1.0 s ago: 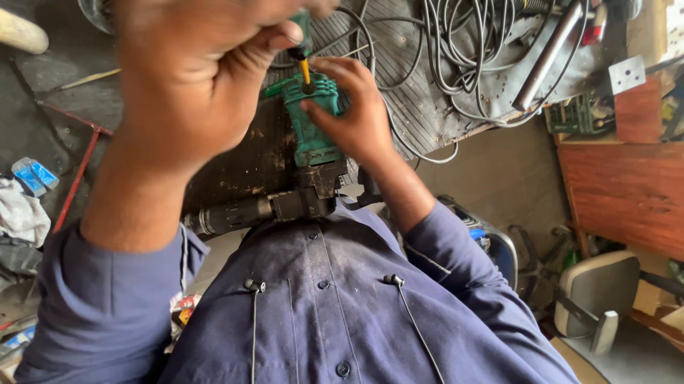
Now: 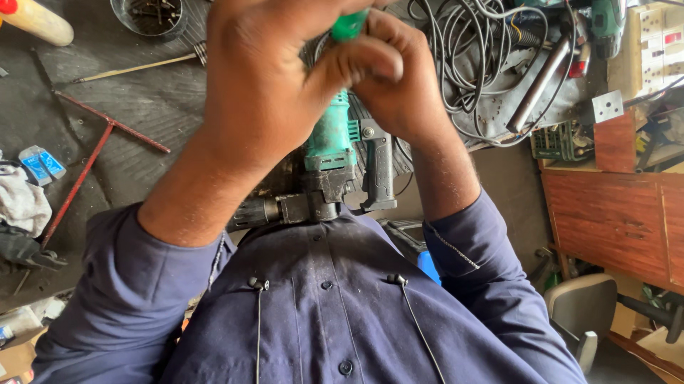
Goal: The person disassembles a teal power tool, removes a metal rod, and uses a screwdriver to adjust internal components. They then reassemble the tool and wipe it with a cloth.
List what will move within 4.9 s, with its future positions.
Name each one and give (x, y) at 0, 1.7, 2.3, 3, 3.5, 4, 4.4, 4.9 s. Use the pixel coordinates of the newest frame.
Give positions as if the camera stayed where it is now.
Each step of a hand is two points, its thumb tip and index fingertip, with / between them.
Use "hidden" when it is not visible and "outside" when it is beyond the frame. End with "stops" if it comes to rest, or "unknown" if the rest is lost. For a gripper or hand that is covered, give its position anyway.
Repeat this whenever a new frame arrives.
teal power tool: (329, 174) (329, 174) (329, 174) (329, 174) (329, 174) (331, 166) (323, 132) (329, 154)
green-handled screwdriver with yellow shaft: (346, 32) (449, 77) (513, 154) (505, 52) (520, 14) stops
white cloth rag: (21, 203) outside (317, 188) (317, 64) (305, 105) (243, 188) (217, 134) (219, 131)
left hand: (371, 45)/(358, 20) outside (307, 178)/(309, 165) (303, 114)/(310, 82) (301, 144)/(303, 124) (274, 218)/(250, 197) (258, 165)/(226, 126) (264, 171)/(237, 129)
right hand: (335, 63)/(341, 48) (377, 91)/(389, 81) (474, 162)/(479, 151) (496, 69)/(515, 49) (400, 133)/(405, 109) (372, 110)/(362, 119) (416, 79)/(376, 86) (404, 128)/(383, 106)

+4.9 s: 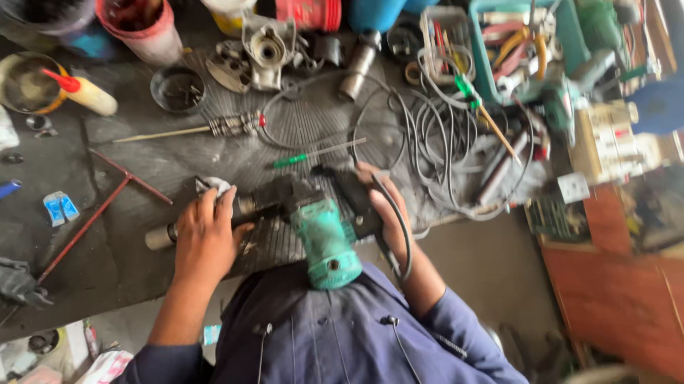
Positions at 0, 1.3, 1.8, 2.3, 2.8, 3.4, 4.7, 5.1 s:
teal power tool: (310, 213) (294, 185) stops
white cloth rag: (214, 188) (220, 228) (233, 245) (185, 255) (136, 234) (146, 232) (139, 231) (140, 232)
round metal tin of chunky metal parts: hidden hidden hidden hidden outside outside (215, 232) (215, 235)
left hand: (253, 226)/(233, 188) (202, 226)/(219, 214) (227, 296)/(218, 286) (169, 263)/(182, 241) (147, 254)/(139, 238) (145, 251)/(145, 242) stops
right hand: (373, 195)/(359, 176) (270, 308)/(287, 289) (264, 221)/(262, 210) (189, 319)/(190, 258) outside outside (243, 257)/(231, 246) (229, 257)/(236, 242)

